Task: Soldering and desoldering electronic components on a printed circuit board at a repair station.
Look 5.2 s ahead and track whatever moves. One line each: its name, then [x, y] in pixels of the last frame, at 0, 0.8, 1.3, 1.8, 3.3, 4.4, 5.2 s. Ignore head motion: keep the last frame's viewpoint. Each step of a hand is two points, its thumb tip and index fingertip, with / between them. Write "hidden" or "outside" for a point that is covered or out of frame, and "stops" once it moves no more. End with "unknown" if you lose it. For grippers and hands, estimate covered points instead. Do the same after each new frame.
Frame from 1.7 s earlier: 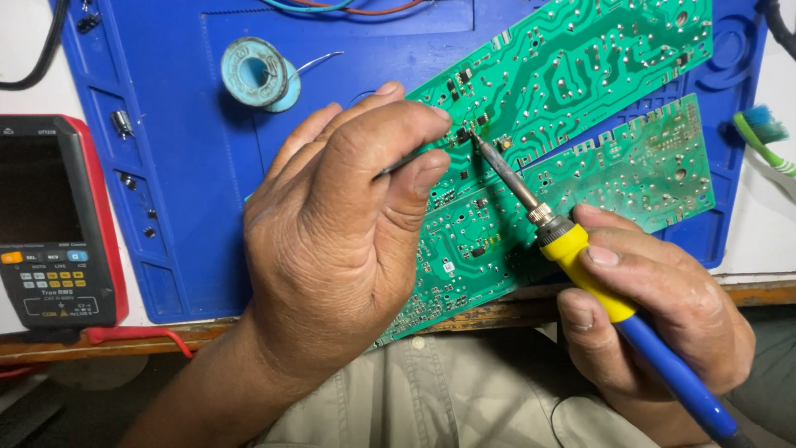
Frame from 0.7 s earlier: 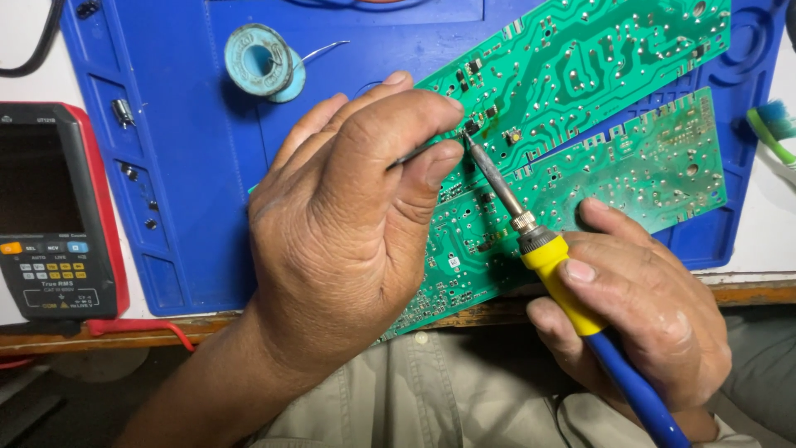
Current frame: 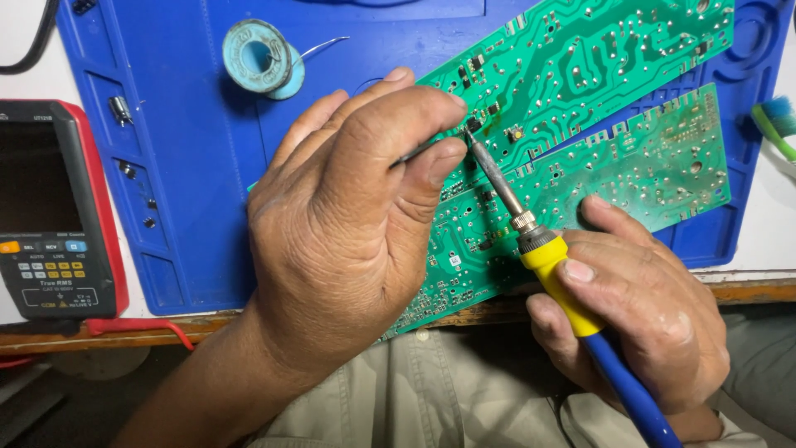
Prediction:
yellow and blue soldering iron: [568, 299] [570, 298] [570, 299] [567, 298] [588, 286] [595, 285] [600, 281]
black tweezers: [427, 144] [429, 147] [444, 166] [472, 196] [483, 187] [471, 197] [479, 196]
left hand: [444, 151]/[448, 115] [445, 153]/[448, 117] [470, 159]/[469, 135] [469, 159]/[490, 154] [486, 155]/[499, 143] [461, 158]/[493, 151] [474, 164]/[496, 150]
right hand: [542, 309]/[569, 270] [545, 308]/[571, 271] [545, 309]/[567, 270] [541, 310]/[568, 269] [564, 309]/[584, 256] [575, 309]/[582, 258] [583, 304]/[601, 246]

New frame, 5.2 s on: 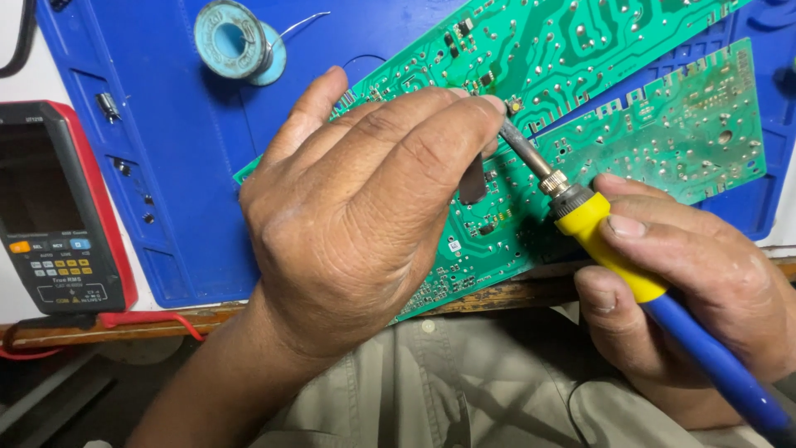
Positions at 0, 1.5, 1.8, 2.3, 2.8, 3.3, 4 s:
yellow and blue soldering iron: [619, 261] [602, 275] [598, 279] [588, 279] [587, 280] [581, 281] [574, 285]
black tweezers: [473, 172] [464, 148] [462, 150] [465, 155] [472, 159] [491, 166] [484, 176]
left hand: [464, 135]/[490, 118] [442, 130]/[476, 96] [444, 132]/[475, 99] [452, 129]/[478, 106] [472, 123]/[491, 104] [457, 129]/[496, 115] [465, 131]/[495, 122]
right hand: [601, 286]/[620, 222] [579, 299]/[598, 242] [570, 302]/[592, 248] [557, 299]/[590, 249] [554, 298]/[583, 248] [549, 295]/[584, 249] [546, 299]/[575, 252]

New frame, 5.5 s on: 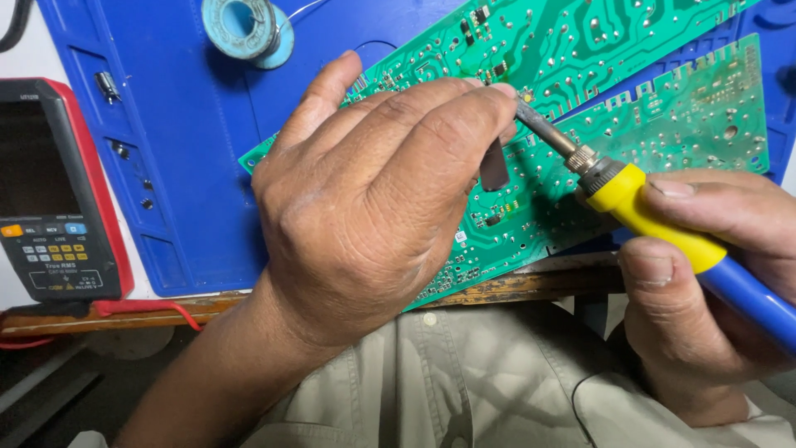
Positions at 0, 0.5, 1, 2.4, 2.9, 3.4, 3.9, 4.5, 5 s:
yellow and blue soldering iron: [669, 230] [671, 229] [666, 231] [661, 237] [660, 237] [658, 237] [631, 259] [591, 271] [566, 279]
black tweezers: [494, 159] [496, 162] [490, 174] [486, 175] [481, 164] [481, 163] [479, 154] [486, 152] [491, 147]
left hand: [470, 119]/[506, 109] [476, 121]/[508, 109] [478, 128]/[507, 113] [475, 124]/[500, 115] [464, 117]/[493, 111] [462, 118]/[496, 113] [461, 115]/[490, 107] [470, 110]/[500, 107] [481, 110]/[506, 93]
right hand: [648, 251]/[667, 202] [668, 257]/[690, 207] [646, 247]/[666, 196] [641, 247]/[662, 197] [639, 250]/[660, 200] [641, 252]/[660, 203] [611, 282]/[627, 222] [560, 292]/[593, 237] [525, 291]/[566, 249]

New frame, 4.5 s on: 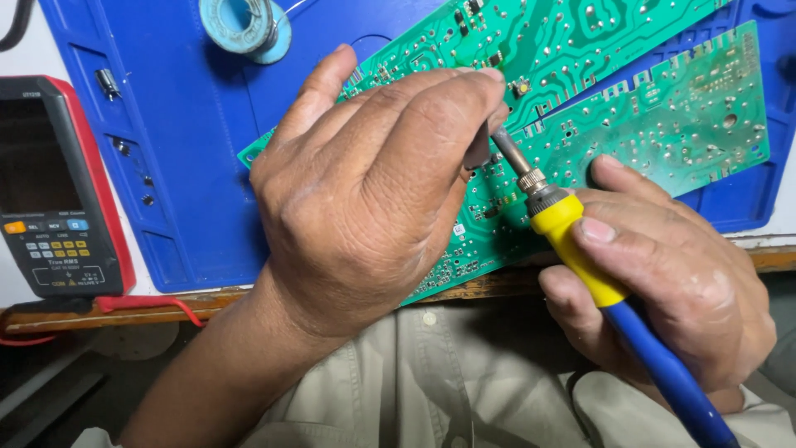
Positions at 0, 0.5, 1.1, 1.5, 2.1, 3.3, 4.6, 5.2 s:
yellow and blue soldering iron: [587, 264] [561, 271] [552, 277] [555, 278] [555, 276] [627, 271] [670, 248] [670, 229]
black tweezers: [479, 143] [483, 138] [483, 136] [479, 136] [474, 135] [446, 142] [82, 123] [152, 128]
light blue solder wire spool: [244, 24] [244, 24] [244, 24] [244, 24] [244, 24] [244, 24] [244, 24] outside
left hand: [462, 102]/[492, 98] [472, 101]/[498, 84] [489, 103]/[497, 85] [485, 104]/[495, 90] [478, 99]/[488, 95] [463, 111]/[460, 96] [133, 138]/[104, 151] [252, 23]/outside
right hand: [557, 286]/[588, 229] [522, 284]/[560, 240] [513, 277]/[555, 245] [518, 284]/[557, 247] [516, 281]/[557, 243] [607, 290]/[630, 233] [582, 239]/[603, 183] [650, 249]/[693, 197]

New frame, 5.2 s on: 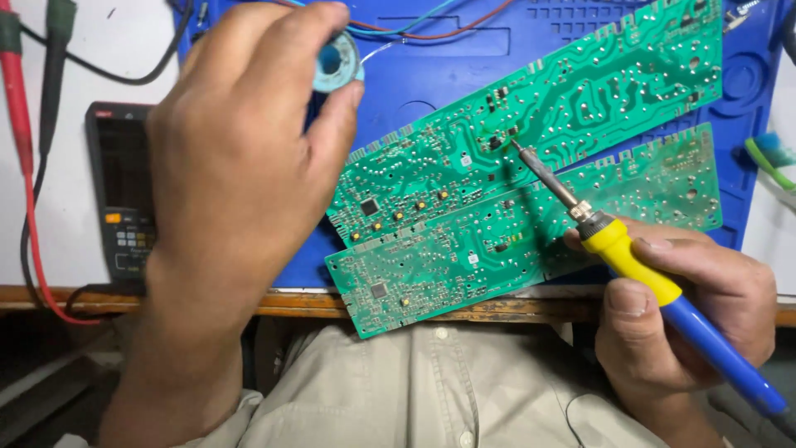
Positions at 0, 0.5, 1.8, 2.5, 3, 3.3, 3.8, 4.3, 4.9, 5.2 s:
yellow and blue soldering iron: [643, 271] [636, 282] [622, 278] [603, 299] [588, 293] [585, 293] [611, 294] [589, 295] [608, 284] [610, 281]
black tweezers: [264, 154] [290, 159] [290, 159] [290, 159] [290, 159] [290, 159] hidden hidden hidden hidden
light blue solder wire spool: [333, 61] [494, 146] [487, 152] [462, 153] [478, 155] [477, 157] [420, 118] [335, 88] stops
left hand: [351, 92]/[339, 22] [511, 148]/[509, 99] [501, 148]/[498, 107] [481, 157]/[469, 108] [482, 147]/[481, 118] [485, 156]/[479, 122] [450, 135]/[424, 89] [356, 109]/[322, 75] stops
right hand: [626, 285]/[662, 248] [617, 295]/[637, 254] [607, 290]/[631, 252] [586, 316]/[606, 269] [566, 313]/[593, 264] [563, 318]/[592, 263] [586, 307]/[614, 261] [578, 314]/[594, 264] [586, 299]/[605, 259] [588, 290]/[611, 259]

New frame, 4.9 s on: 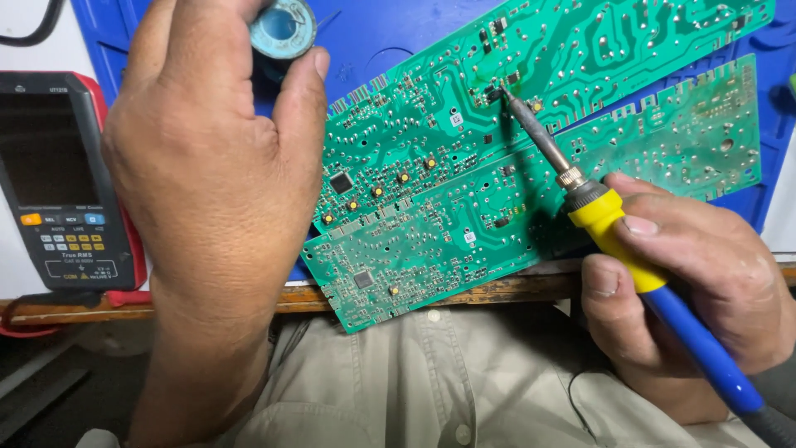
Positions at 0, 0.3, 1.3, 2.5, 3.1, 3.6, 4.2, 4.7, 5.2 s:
yellow and blue soldering iron: [631, 254] [634, 252] [744, 263] outside [772, 1] [672, 19] [744, 119] hidden hidden
black tweezers: hidden hidden hidden hidden hidden hidden hidden [224, 131] [245, 230]
light blue solder wire spool: [282, 29] [283, 30] [285, 29] [276, 47] [282, 47] [287, 47] [284, 57] stops
left hand: [310, 58]/[263, 8] [310, 59]/[260, 15] [313, 56]/[248, 15] [318, 59]/[234, 43] [318, 64]/[241, 61] [317, 56]/[239, 58] [306, 62]/[210, 49] [243, 157]/[202, 158] [291, 254]/[178, 180]
right hand: [603, 273]/[627, 226] [607, 263]/[637, 226] [741, 227]/[683, 202] [485, 232]/[487, 228] [536, 230]/[539, 223] [615, 222]/[619, 212] [687, 198]/[697, 182] unknown

